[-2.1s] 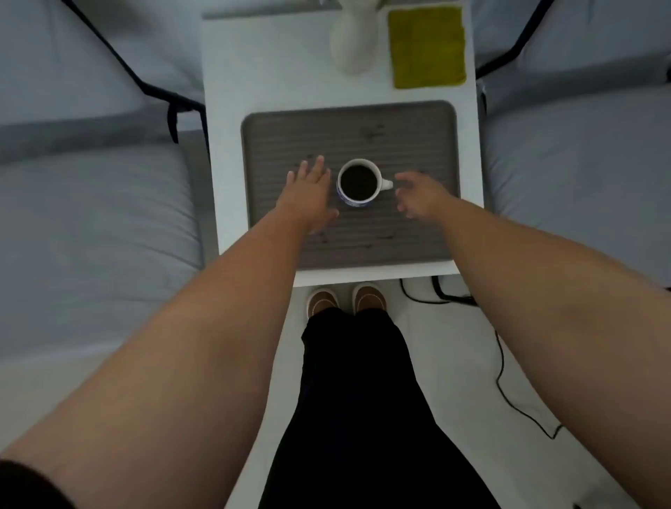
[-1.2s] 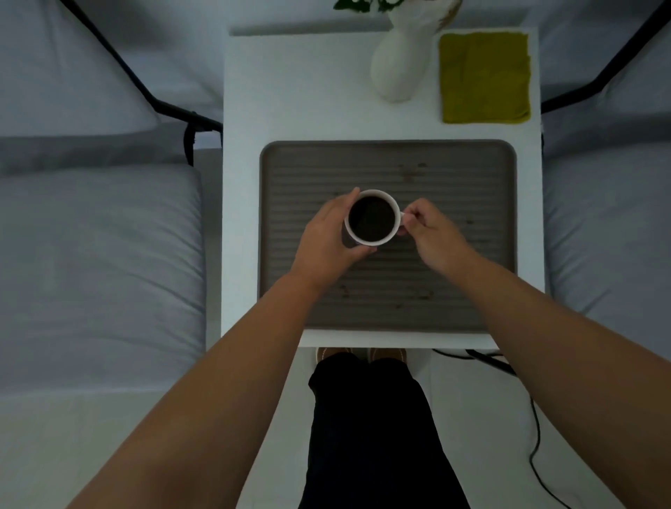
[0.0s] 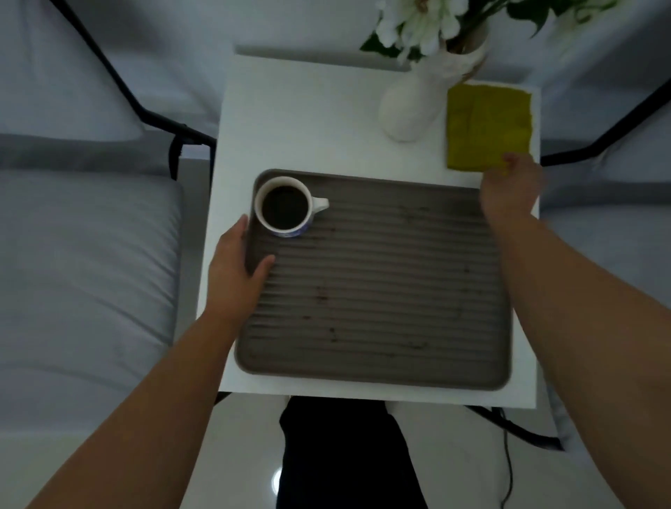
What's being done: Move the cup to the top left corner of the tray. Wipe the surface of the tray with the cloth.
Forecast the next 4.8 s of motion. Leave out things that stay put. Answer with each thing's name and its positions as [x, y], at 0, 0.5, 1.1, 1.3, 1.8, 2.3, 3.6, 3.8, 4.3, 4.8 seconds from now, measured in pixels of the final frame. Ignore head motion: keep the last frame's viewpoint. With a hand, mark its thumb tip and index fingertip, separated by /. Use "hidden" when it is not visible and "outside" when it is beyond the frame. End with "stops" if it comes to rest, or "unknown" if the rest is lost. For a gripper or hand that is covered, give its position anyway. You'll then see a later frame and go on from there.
yellow cloth: [489, 127] [492, 120] [364, 244] [353, 241] [394, 212] [437, 224] [484, 304] [408, 296] [430, 307] [365, 311]
left hand: [273, 256]/[242, 216] [250, 265]/[242, 237] stops
right hand: [500, 169]/[507, 160] [499, 148]/[493, 148] [315, 270]/[319, 270] [321, 266]/[319, 253] [359, 228]/[371, 199] [416, 238]/[419, 215] [467, 317]/[472, 291] [378, 312]/[389, 282] [422, 329]/[418, 300] [349, 341]/[351, 307]

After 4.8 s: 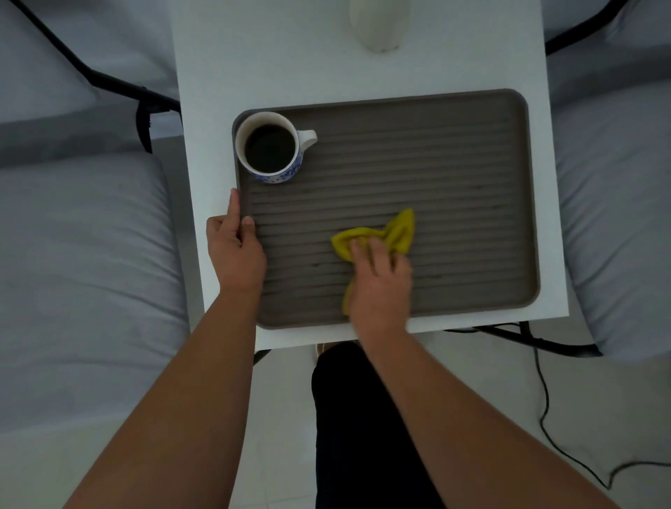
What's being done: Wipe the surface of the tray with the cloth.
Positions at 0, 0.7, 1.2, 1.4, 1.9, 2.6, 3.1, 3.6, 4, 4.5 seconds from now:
yellow cloth: [373, 248] [496, 253] [320, 263] [449, 253] [322, 276] [470, 271] [331, 282] [404, 278] [332, 277] [417, 216]
right hand: [361, 281]/[358, 247] [495, 281]/[479, 253] [331, 288]/[308, 270] [447, 285]/[430, 258] [319, 302]/[303, 282] [455, 291]/[447, 279] [336, 305]/[320, 293] [402, 298]/[386, 296] [339, 302]/[320, 291] [401, 238]/[406, 206]

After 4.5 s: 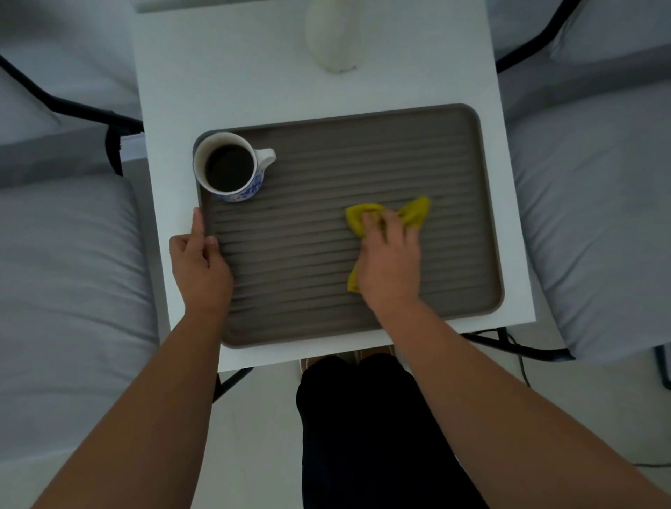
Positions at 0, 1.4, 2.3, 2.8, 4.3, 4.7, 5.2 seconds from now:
yellow cloth: [383, 228] [302, 233] [326, 195] [307, 184] [273, 250] [278, 252] [334, 247]
right hand: [368, 250]/[372, 218] [302, 261]/[280, 220] [324, 222]/[314, 199] [302, 207]/[288, 179] [277, 279]/[264, 260] [280, 287]/[262, 271] [337, 284]/[318, 257]

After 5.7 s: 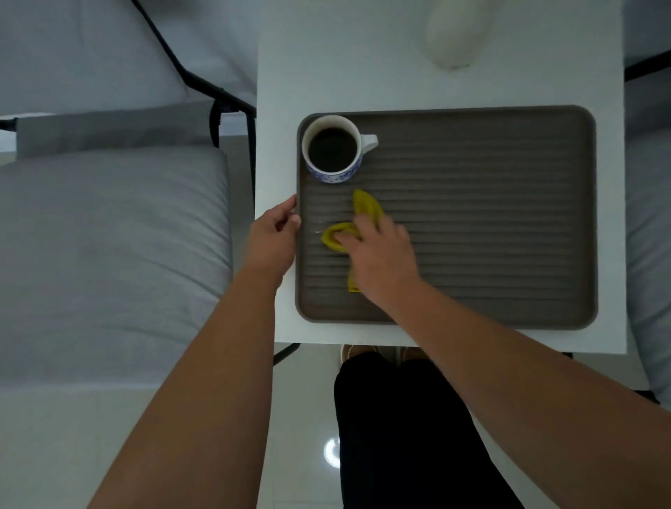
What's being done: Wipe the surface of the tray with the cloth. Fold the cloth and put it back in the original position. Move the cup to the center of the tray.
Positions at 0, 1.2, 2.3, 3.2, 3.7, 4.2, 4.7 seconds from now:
white and blue coffee cup: [332, 149] [332, 149] [332, 149] [332, 149] [332, 149] [332, 149] [354, 158]
yellow cloth: [355, 232] [503, 293] [612, 176] [547, 55] stops
left hand: [296, 220]/[295, 198] [294, 216]/[293, 196] [564, 143]/[577, 148] [537, 55]/[529, 37] [503, 130]/[487, 97] [338, 188]/[295, 164] [359, 192]/[327, 150]
right hand: [358, 259]/[340, 228] [514, 308]/[484, 306] outside [600, 49]/[613, 15] [527, 132]/[529, 105] [383, 144]/[373, 129] [392, 155]/[384, 151]

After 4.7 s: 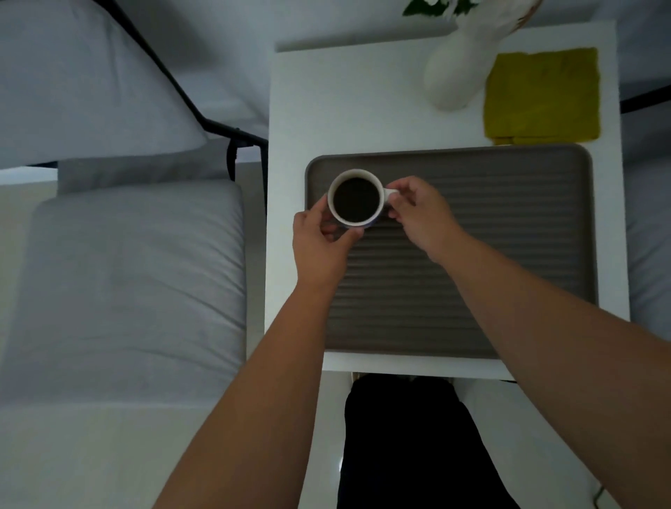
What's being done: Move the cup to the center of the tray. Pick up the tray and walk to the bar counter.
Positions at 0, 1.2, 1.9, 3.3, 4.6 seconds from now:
white and blue coffee cup: [356, 198] [454, 250] [469, 263] hidden hidden
gray ribbed tray: [451, 250] [451, 250] [457, 264] hidden hidden
left hand: [361, 230]/[331, 192] [388, 267]/[376, 233] [308, 263]/[301, 246] unknown
right hand: [392, 195]/[385, 191] [553, 253]/[559, 235] [613, 294]/[618, 275] unknown

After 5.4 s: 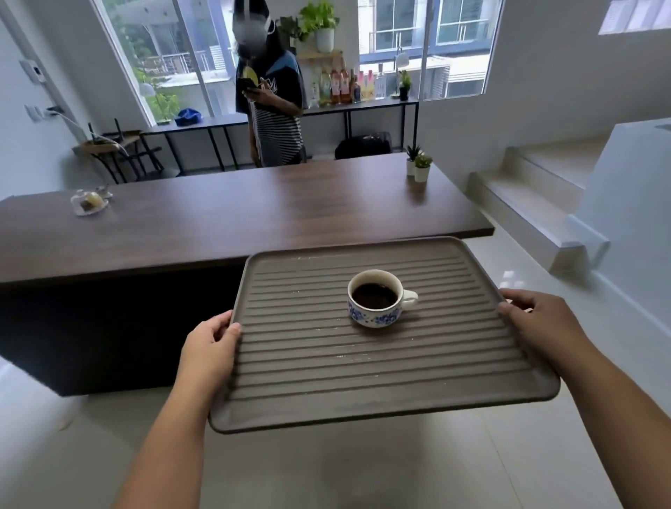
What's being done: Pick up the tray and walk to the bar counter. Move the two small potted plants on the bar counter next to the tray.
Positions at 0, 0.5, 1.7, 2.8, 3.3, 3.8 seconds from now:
white and blue coffee cup: [375, 298] [364, 206] [346, 185] stops
gray ribbed tray: [374, 325] [362, 238] [345, 215] [332, 224] stops
spiky dark succulent in white pot: [412, 161] [412, 161] [412, 161] [414, 158] [409, 153] [395, 144]
light green rosette succulent in white pot: [423, 168] [423, 168] [423, 168] [423, 169] [437, 156] [417, 145]
left hand: [237, 325]/[237, 311] [279, 225]/[276, 217] [284, 202]/[281, 200] [413, 164]/[398, 152] [419, 156]/[401, 144] [405, 146]/[394, 142]
right hand: [500, 305]/[493, 292] [441, 210]/[443, 204] [406, 186]/[407, 184] [417, 175]/[436, 161] [430, 163]/[439, 159] [412, 151]/[418, 148]

